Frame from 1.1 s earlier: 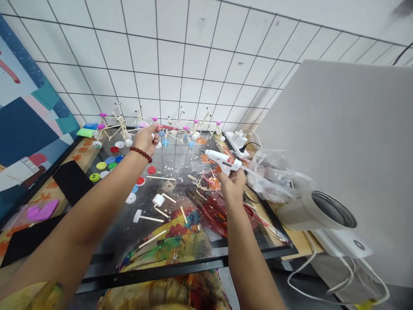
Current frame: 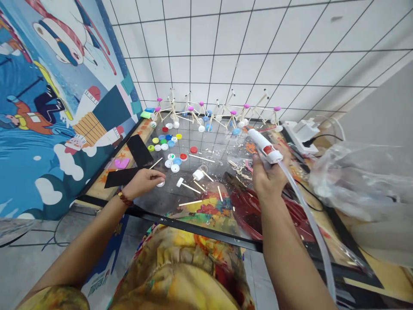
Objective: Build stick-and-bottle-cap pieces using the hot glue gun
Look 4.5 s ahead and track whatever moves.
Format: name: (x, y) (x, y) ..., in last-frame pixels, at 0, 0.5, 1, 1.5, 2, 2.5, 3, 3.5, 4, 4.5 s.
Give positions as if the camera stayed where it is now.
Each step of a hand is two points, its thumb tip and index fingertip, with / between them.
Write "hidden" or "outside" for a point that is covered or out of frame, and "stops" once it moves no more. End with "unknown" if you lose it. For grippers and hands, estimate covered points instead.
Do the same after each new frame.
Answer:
white hot glue gun: (264, 146) (262, 147) (257, 148) (245, 153) (233, 157) (226, 162) (211, 170) (213, 170) (218, 167) (210, 172)
white bottle cap: (161, 183) (163, 188) (164, 186) (171, 158) (166, 139) (181, 155) (187, 156) (182, 152) (167, 186) (162, 170)
left hand: (166, 179)/(166, 180) (168, 189)/(171, 189) (161, 189)/(164, 176) (169, 157)/(175, 158) (168, 139)/(170, 136) (185, 160)/(181, 151) (189, 165)/(187, 150) (184, 159)/(183, 148) (167, 190)/(170, 177) (160, 168)/(167, 165)
right hand: (255, 156)/(266, 147) (253, 157)/(265, 147) (249, 158)/(257, 148) (237, 162)/(245, 151) (229, 166)/(232, 155) (223, 170)/(225, 159) (213, 177)/(211, 166) (214, 177)/(212, 166) (217, 175)/(218, 163) (211, 180)/(210, 169)

